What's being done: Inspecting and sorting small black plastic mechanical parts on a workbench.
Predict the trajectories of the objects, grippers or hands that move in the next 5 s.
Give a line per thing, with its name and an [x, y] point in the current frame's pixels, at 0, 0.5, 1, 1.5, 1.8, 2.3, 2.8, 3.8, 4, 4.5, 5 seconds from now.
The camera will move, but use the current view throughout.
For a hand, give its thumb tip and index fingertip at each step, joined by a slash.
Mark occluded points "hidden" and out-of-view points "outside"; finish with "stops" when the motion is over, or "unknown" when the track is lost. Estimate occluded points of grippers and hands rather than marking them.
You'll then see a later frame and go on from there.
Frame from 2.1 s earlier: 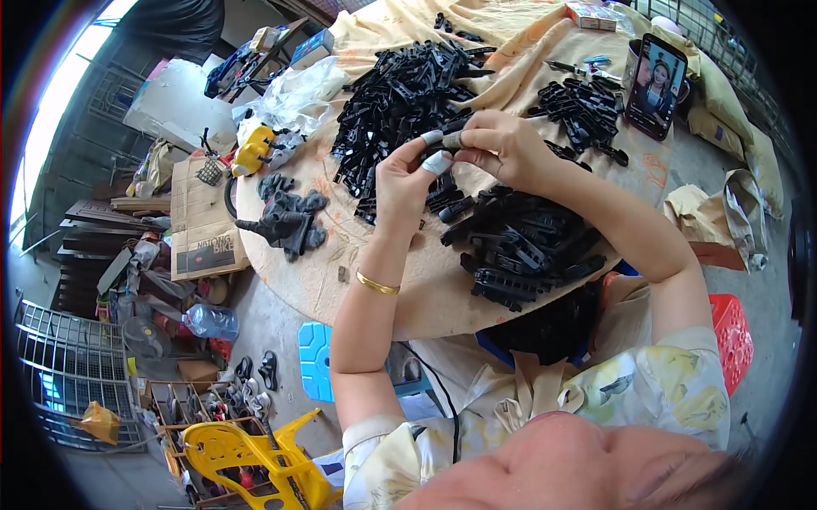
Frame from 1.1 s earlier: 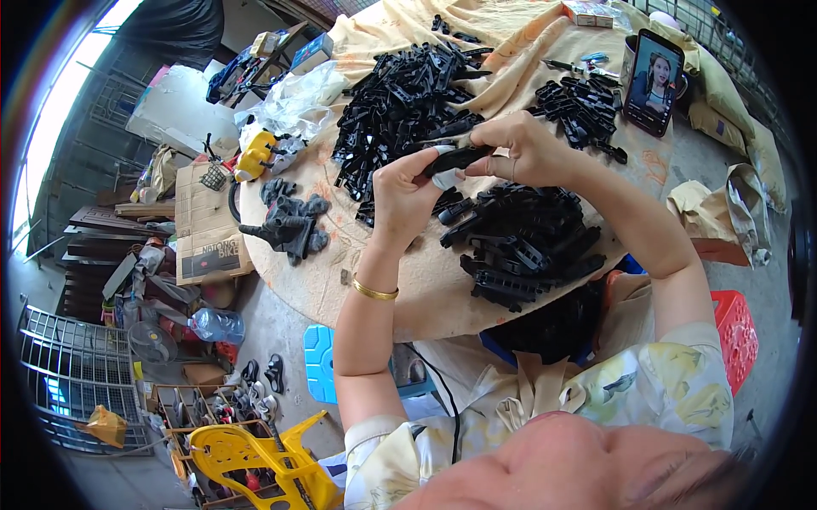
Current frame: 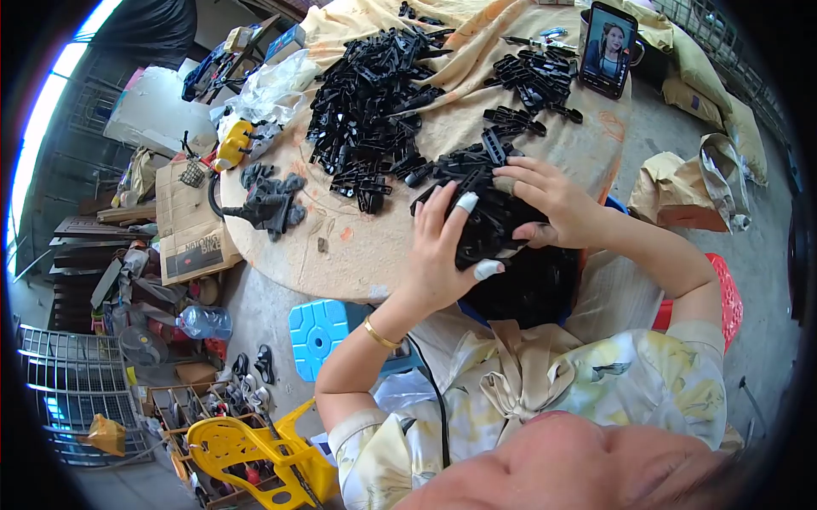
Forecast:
bunch of assembled black clips: [488, 214] [529, 256] hidden hidden hidden hidden hidden hidden hidden hidden hidden
small bunch of black clips: [475, 156] [475, 156] [473, 173] [515, 252] [543, 266] hidden hidden hidden hidden hidden hidden
left hand: [499, 265]/[471, 198] [521, 306]/[535, 292] [478, 252]/[477, 220] [506, 271]/[495, 209] [541, 300]/[565, 278] [381, 150]/[347, 133] [430, 163]/[408, 132] [432, 175]/[420, 151] [435, 175]/[424, 149] stops
right hand: [516, 240]/[505, 183] [571, 284]/[577, 262] [475, 201]/[463, 155] [540, 275]/[512, 235] [578, 302]/[566, 273] [453, 96]/[454, 72] [415, 27]/[424, 19] [403, 24]/[396, 19] [419, 20]/[422, 16] [395, 30]/[400, 21] [403, 44]/[430, 43]

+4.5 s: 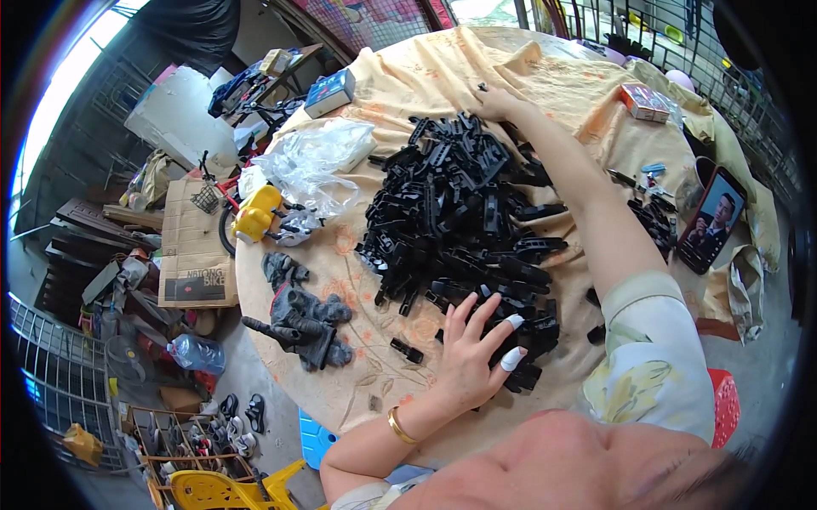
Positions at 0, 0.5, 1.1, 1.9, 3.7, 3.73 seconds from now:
large heap of black plastic parts: [453, 219] [457, 225] [457, 252] [484, 259] [511, 290] [511, 290]
left hand: [519, 352]/[513, 321] [515, 347]/[512, 321] [523, 351]/[517, 323] [471, 292]/[480, 254] [591, 369]/[594, 340] [589, 370]/[593, 341]
right hand: [467, 109]/[471, 96] [487, 142]/[510, 140] [476, 234]/[484, 209] [477, 394]/[483, 343] [596, 382]/[611, 363] [597, 383]/[614, 358]

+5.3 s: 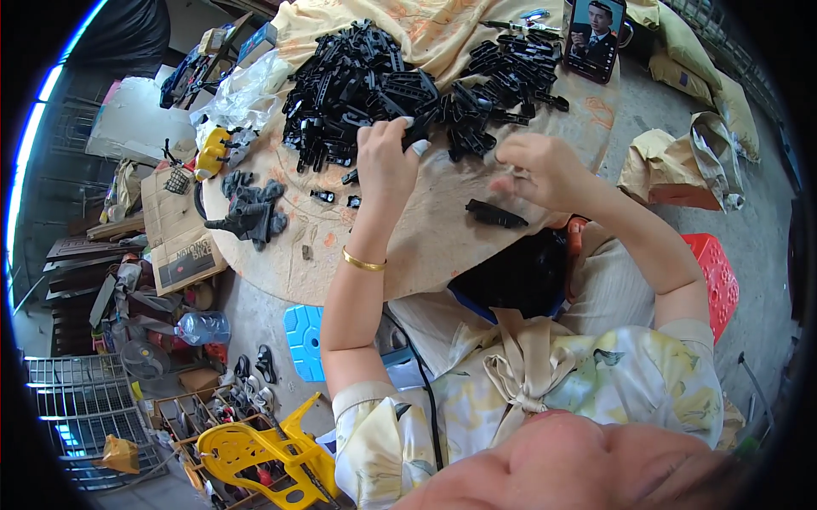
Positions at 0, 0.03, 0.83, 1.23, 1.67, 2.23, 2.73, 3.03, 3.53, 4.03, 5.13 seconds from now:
black plastic clip: [414, 133] [417, 132] [449, 145] [466, 160] [468, 162] [487, 170] [484, 191] [490, 200] stops
black plastic clip: hidden hidden hidden hidden hidden hidden hidden hidden [472, 105] [454, 123] [488, 155]
left hand: [421, 144]/[405, 120] [421, 142]/[408, 119] [437, 136]/[447, 138] [460, 148]/[477, 149] [482, 177]/[484, 159] [474, 189]/[479, 166] [487, 195]/[487, 169] [454, 95]/[473, 81] [458, 106]/[463, 94] [427, 115]/[440, 106] [474, 168]/[478, 140]
right hand: [498, 192]/[504, 167] [494, 185]/[500, 161] [506, 153]/[500, 132] [499, 174]/[497, 157] [496, 173]/[493, 148] [507, 188]/[512, 163] [514, 182]/[517, 161] [494, 148]/[491, 134] [510, 132]/[500, 111] [504, 136]/[493, 117] [505, 175]/[504, 145]

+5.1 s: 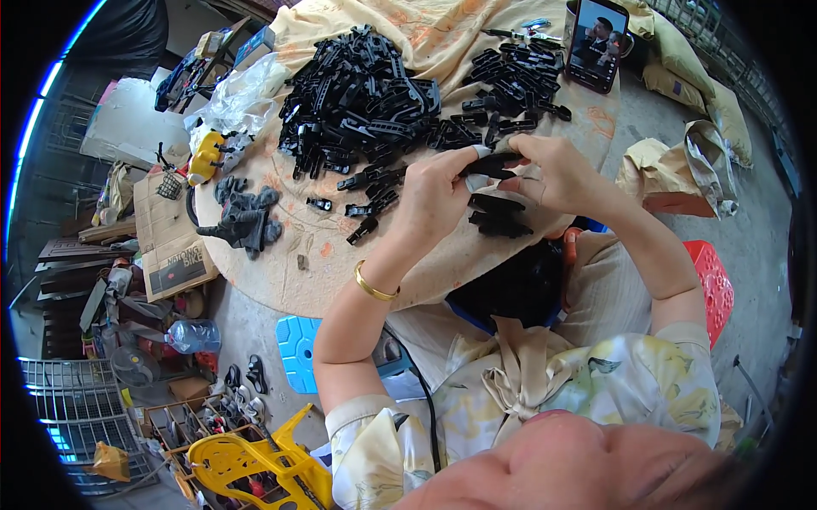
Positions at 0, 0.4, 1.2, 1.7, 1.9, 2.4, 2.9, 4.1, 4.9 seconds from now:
black plastic clip: [492, 164] [489, 167] [502, 203] stops
black plastic clip: hidden hidden hidden [419, 127] [452, 138] [481, 153] [485, 165] [510, 191] [510, 191]
black plastic clip: hidden hidden hidden hidden hidden hidden hidden [409, 125] [468, 141]
left hand: [475, 178]/[480, 149] [475, 180]/[482, 151] [407, 137]/[413, 109] [398, 125]/[397, 114] [429, 142]/[438, 128] [474, 163]/[475, 136] [473, 179]/[477, 154] [402, 135]/[403, 108] [455, 141]/[463, 132]
right hand: [507, 185]/[505, 154] [512, 180]/[511, 160] [515, 213]/[520, 189] [508, 161]/[497, 149] [510, 155]/[499, 134] [490, 172]/[481, 145] [502, 180]/[501, 156] [480, 167]/[479, 147] [480, 156]/[493, 141]

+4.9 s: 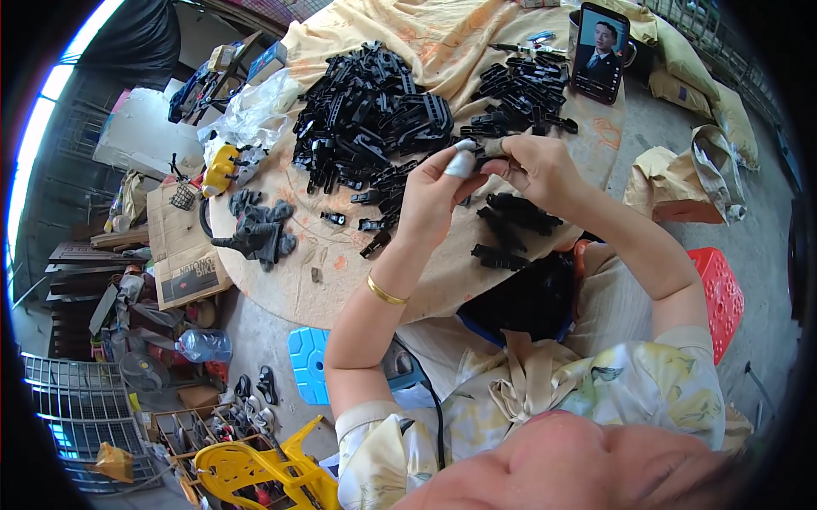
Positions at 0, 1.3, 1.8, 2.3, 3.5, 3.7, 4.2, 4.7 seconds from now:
black plastic clip: [477, 156] [448, 186] [509, 220] [509, 220] hidden hidden hidden hidden
black plastic clip: hidden hidden hidden [438, 110] [420, 123] [422, 127] [477, 151] [476, 155]
left hand: [464, 156]/[472, 146] [447, 198]/[453, 174] [429, 150]/[422, 137] [433, 119]/[429, 111] [409, 131]/[421, 118] [408, 136]/[420, 129] [466, 154]/[473, 147] [477, 167]/[472, 140]
right hand: [489, 170]/[501, 155] [483, 171]/[471, 154] [491, 174]/[493, 156] [514, 148]/[507, 131] [450, 248]/[450, 218] [463, 211]/[451, 197] [482, 156]/[474, 138] [488, 170]/[491, 127]

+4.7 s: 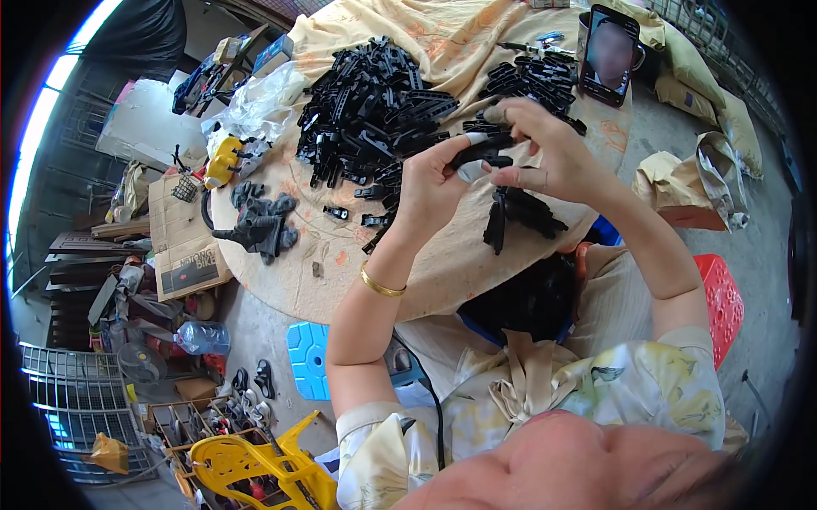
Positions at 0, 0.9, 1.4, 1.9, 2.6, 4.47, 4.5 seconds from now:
black plastic clip: [483, 153] [491, 165] [496, 162] [499, 214] stops
black plastic clip: hidden hidden hidden hidden [449, 122] [499, 156] [499, 156]
left hand: [483, 165]/[479, 138] [492, 180]/[488, 147] [496, 174]/[489, 150] [471, 153]/[472, 141] [434, 120]/[439, 104] [482, 166]/[487, 148] [482, 166]/[486, 146]
right hand: [494, 168]/[498, 125] [511, 185]/[512, 156] [510, 182]/[516, 164] [507, 152]/[505, 140] [504, 146]/[495, 134] [512, 169]/[520, 147] [512, 170]/[520, 147]

